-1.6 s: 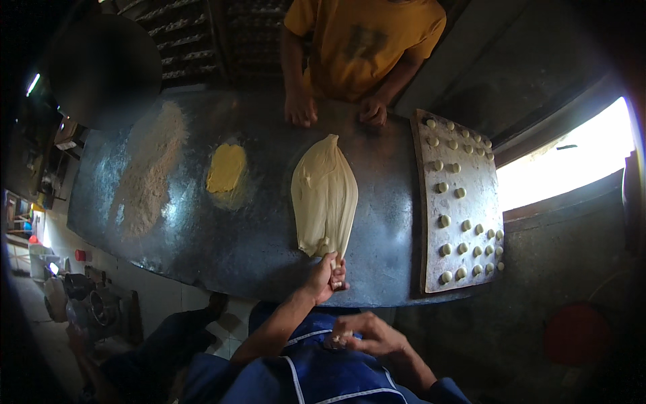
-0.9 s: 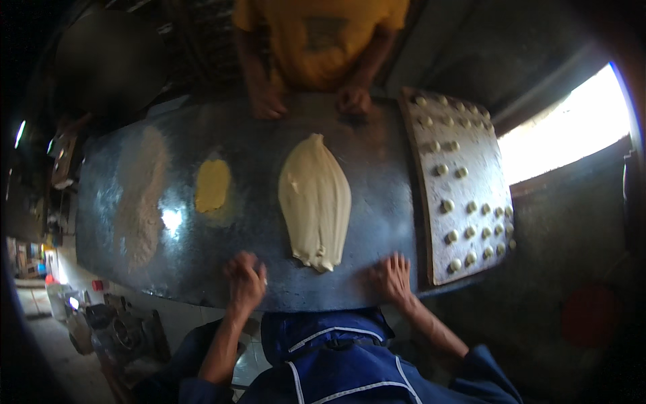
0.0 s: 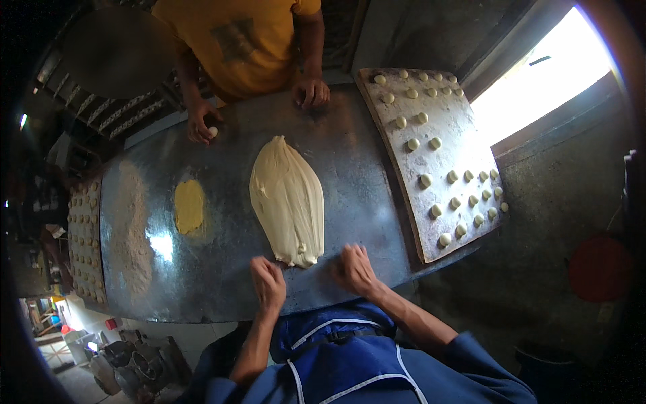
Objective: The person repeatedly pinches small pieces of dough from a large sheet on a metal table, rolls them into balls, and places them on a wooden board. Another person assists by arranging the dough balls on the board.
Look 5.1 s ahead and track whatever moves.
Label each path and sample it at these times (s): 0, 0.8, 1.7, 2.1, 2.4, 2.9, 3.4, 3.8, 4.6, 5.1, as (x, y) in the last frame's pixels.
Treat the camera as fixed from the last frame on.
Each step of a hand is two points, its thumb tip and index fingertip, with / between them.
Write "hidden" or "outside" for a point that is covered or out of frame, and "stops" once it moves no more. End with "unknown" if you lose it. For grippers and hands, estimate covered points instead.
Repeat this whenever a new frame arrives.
small dough ball: (271, 275) (249, 276) (454, 136) (455, 142) stops
small dough ball: hidden hidden (473, 156) (469, 143) stops
small dough ball: hidden hidden hidden hidden hidden hidden hidden hidden (274, 282) (243, 258)
left hand: (274, 263)/(265, 263) (254, 268)/(247, 267) (451, 146)/(456, 119) (436, 187)/(444, 151) (297, 280)/(280, 267) (292, 281)/(294, 281) (305, 275)/(310, 266) (298, 310)/(294, 308) (277, 274)/(267, 273) (255, 255)/(246, 255)
right hand: (341, 264)/(350, 256) (360, 256)/(368, 251) (467, 160)/(494, 151) (464, 173)/(495, 160) (377, 277)/(386, 254) (299, 267)/(299, 270) (290, 298)/(283, 293) (324, 283)/(325, 281) (351, 269)/(356, 261) (345, 250)/(351, 248)

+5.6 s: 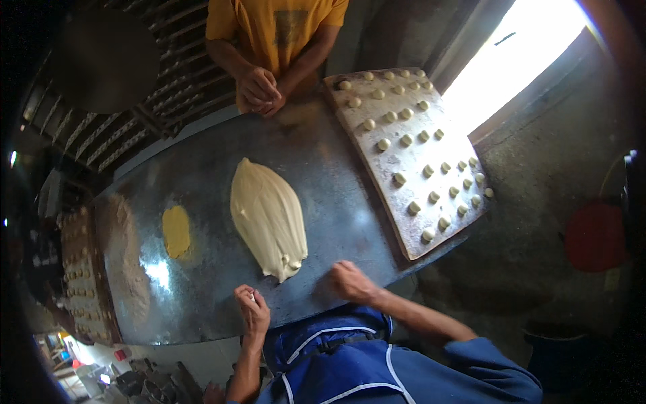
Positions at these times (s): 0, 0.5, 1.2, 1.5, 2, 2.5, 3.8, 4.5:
small dough ball: (252, 297) (234, 294) (368, 192) (440, 107) (440, 112) (440, 112) hidden hidden
small dough ball: hidden hidden (373, 253) (471, 118) (453, 130) (453, 130) hidden hidden
small dough ball: hidden hidden hidden hidden hidden hidden (294, 272) (355, 299)
left hand: (251, 285)/(245, 287) (240, 291)/(232, 291) (365, 202)/(383, 183) (436, 113)/(444, 92) (371, 234)/(368, 215) (295, 264)/(307, 262) (307, 323)/(308, 329) (244, 282)/(233, 285)
right hand: (332, 278)/(337, 271) (339, 254)/(344, 250) (377, 258)/(376, 249) (463, 121)/(483, 113) (389, 215)/(397, 185) (307, 270)/(303, 258) (294, 279)/(287, 270) (352, 296)/(354, 284)

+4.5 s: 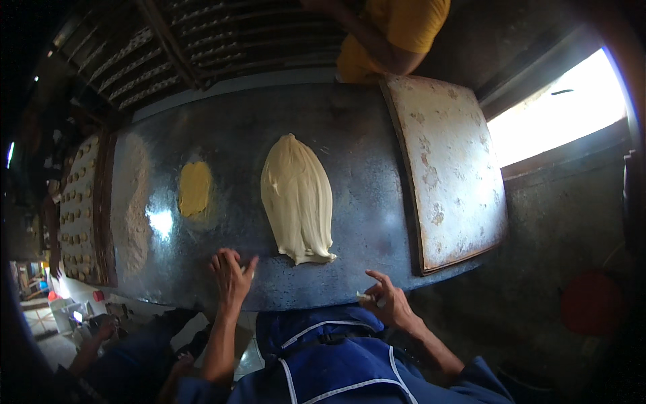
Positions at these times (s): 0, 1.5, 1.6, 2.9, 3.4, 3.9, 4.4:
small dough ball: (363, 299) hidden hidden (438, 252) stops
left hand: (256, 256)/(243, 257) (254, 250)/(248, 252) (259, 251)/(254, 252) (395, 257)/(402, 234) (316, 257)/(308, 250) (312, 251)/(325, 261) (316, 284)/(313, 283)
right hand: (362, 295)/(367, 284) (359, 252)/(365, 246) (342, 259)/(348, 253) (417, 278)/(455, 264) (332, 274)/(331, 267) (323, 287)/(328, 287) (272, 272)/(276, 276)

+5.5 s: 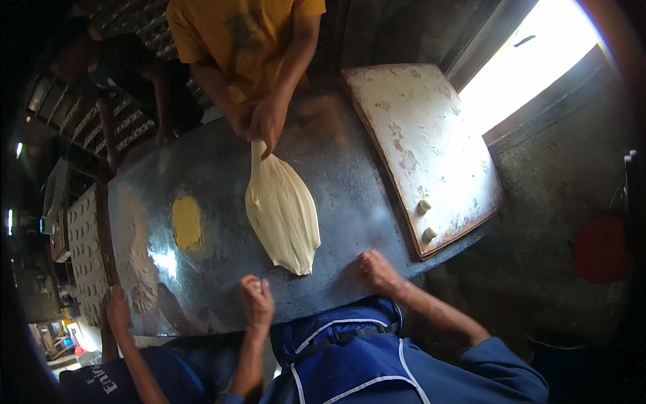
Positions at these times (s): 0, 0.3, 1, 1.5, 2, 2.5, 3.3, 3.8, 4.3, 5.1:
small dough ball: (263, 286) (267, 283) (249, 285) (451, 190) (445, 195) stops
small dough ball: hidden hidden hidden hidden hidden hidden hidden (239, 292) (248, 262) (259, 280)
left hand: (262, 280)/(256, 281) (271, 275)/(263, 277) (256, 289)/(249, 275) (441, 200)/(454, 163) (363, 265)/(356, 242) (287, 266)/(283, 258) (292, 288)/(290, 293) (243, 289)/(236, 284) (250, 254)/(243, 257) (260, 271)/(250, 273)
right hand: (352, 262)/(357, 254) (352, 268)/(356, 253) (359, 265)/(364, 262) (449, 235)/(477, 216) (422, 249)/(455, 227) (290, 263)/(281, 273) (251, 288)/(246, 291) (353, 265)/(348, 241) (329, 247)/(336, 238) (340, 270)/(347, 265)

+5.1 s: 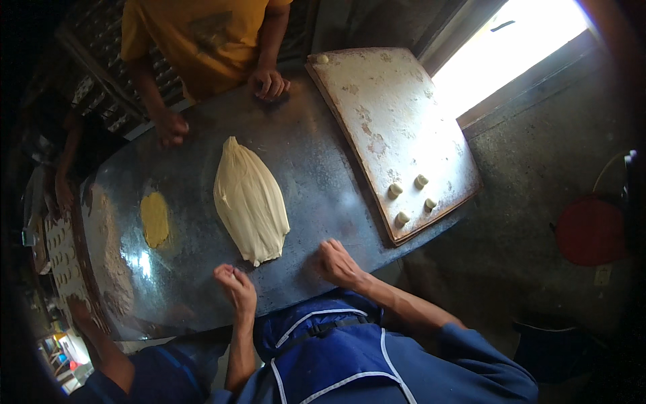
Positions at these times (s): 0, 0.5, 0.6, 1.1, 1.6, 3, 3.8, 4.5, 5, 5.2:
small dough ball: (421, 181) (421, 181) (421, 181) (421, 181) (421, 181) hidden hidden (429, 203) (422, 183) (422, 183)
small dough ball: (233, 275) (283, 247) (296, 240) (375, 193) (441, 179) stops
small dough ball: hidden hidden hidden (358, 261) (454, 198) (448, 198) stops
left hand: (233, 266)/(224, 268) (213, 272)/(209, 271) (224, 273)/(221, 272) (371, 202)/(391, 186) (417, 198)/(431, 167) (246, 230)/(234, 226) (223, 233)/(218, 229) (207, 235)/(201, 232) (343, 286)/(334, 250) (175, 224)/(152, 219)
right hand: (316, 262)/(322, 256) (333, 232)/(339, 225) (320, 244)/(321, 233) (355, 262)/(354, 247) (438, 204)/(457, 187) (314, 229)/(324, 223) (344, 248)/(348, 245) (419, 212)/(437, 190) (310, 248)/(294, 237) (305, 285)/(271, 295)

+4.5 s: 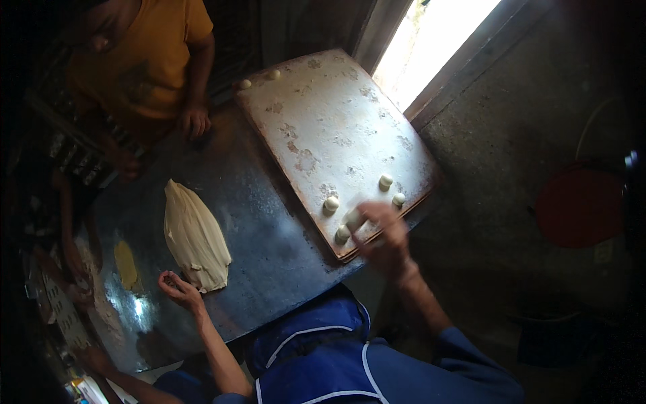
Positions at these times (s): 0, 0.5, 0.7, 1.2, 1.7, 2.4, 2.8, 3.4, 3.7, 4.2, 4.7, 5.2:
small dough ball: (354, 217) (367, 189) stops
small dough ball: hidden hidden hidden hidden hidden hidden hidden (180, 299) (184, 301) (212, 307) (190, 307) (281, 233)
small dough ball: hidden hidden hidden hidden hidden (204, 325) hidden hidden hidden hidden hidden (302, 275)
left hand: (170, 273)/(166, 271) (275, 313)/(260, 280) (140, 267)/(122, 265) (215, 306)/(214, 291) (216, 292)/(206, 284) (218, 299)/(227, 295) (214, 337)/(214, 336) (186, 289)/(177, 292) (185, 294)/(177, 296) (211, 298)/(205, 300) (193, 304)/(188, 302) (278, 244)/(290, 227)
right hand: (351, 227)/(360, 201) (246, 279)/(237, 268) (237, 316)/(218, 325) (207, 309)/(199, 283) (220, 287)/(215, 297) (202, 328)/(192, 314) (265, 309)/(263, 301) (267, 261)/(272, 249) (277, 249)/(285, 243) (273, 281)/(277, 275) (290, 256)/(288, 246) (305, 288)/(299, 278)

